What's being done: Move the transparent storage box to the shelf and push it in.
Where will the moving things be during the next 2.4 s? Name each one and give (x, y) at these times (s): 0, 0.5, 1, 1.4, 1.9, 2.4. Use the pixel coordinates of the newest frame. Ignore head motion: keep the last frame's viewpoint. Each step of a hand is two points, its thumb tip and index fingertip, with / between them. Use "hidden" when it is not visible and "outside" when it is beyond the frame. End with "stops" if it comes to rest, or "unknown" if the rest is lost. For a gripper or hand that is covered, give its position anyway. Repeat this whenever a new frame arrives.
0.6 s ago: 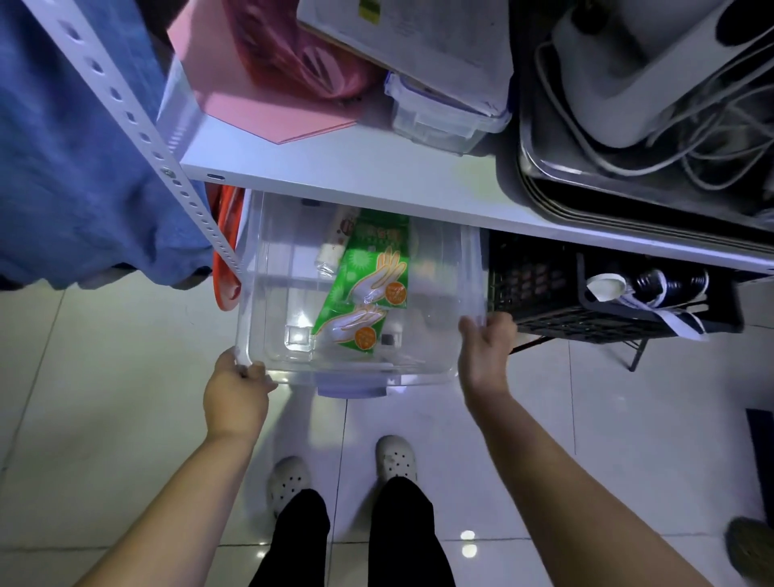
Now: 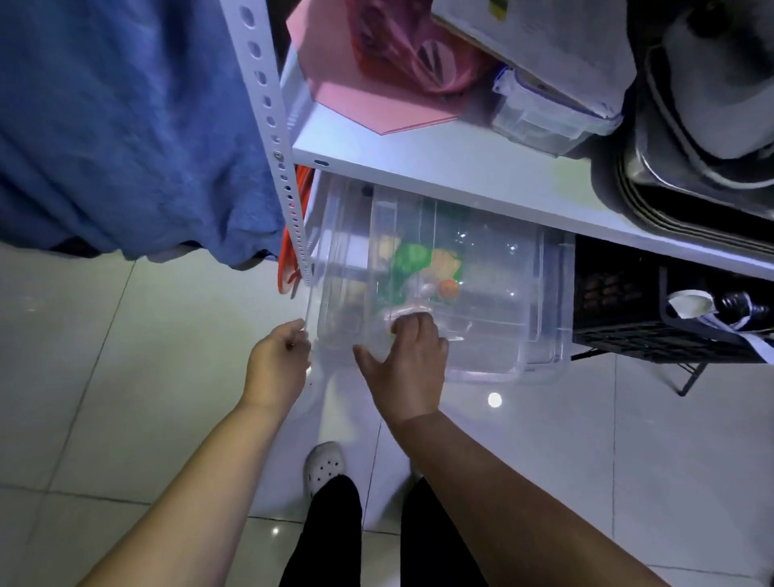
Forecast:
transparent plastic storage box: (435, 288) (415, 287) (425, 292) (431, 278) (433, 240) (433, 236)
transparent plastic box lid: (453, 281) (415, 276) (426, 278) (432, 264) (435, 225) (435, 224)
left hand: (300, 343)/(305, 324) (292, 339)/(291, 330) (323, 337)/(316, 346) (324, 305)/(334, 318) (363, 239)/(360, 248) (401, 234)/(409, 252)
right hand: (359, 353)/(392, 336) (340, 342)/(353, 323) (518, 364)/(504, 364) (512, 331)/(517, 346) (503, 263)/(510, 269) (464, 250)/(447, 266)

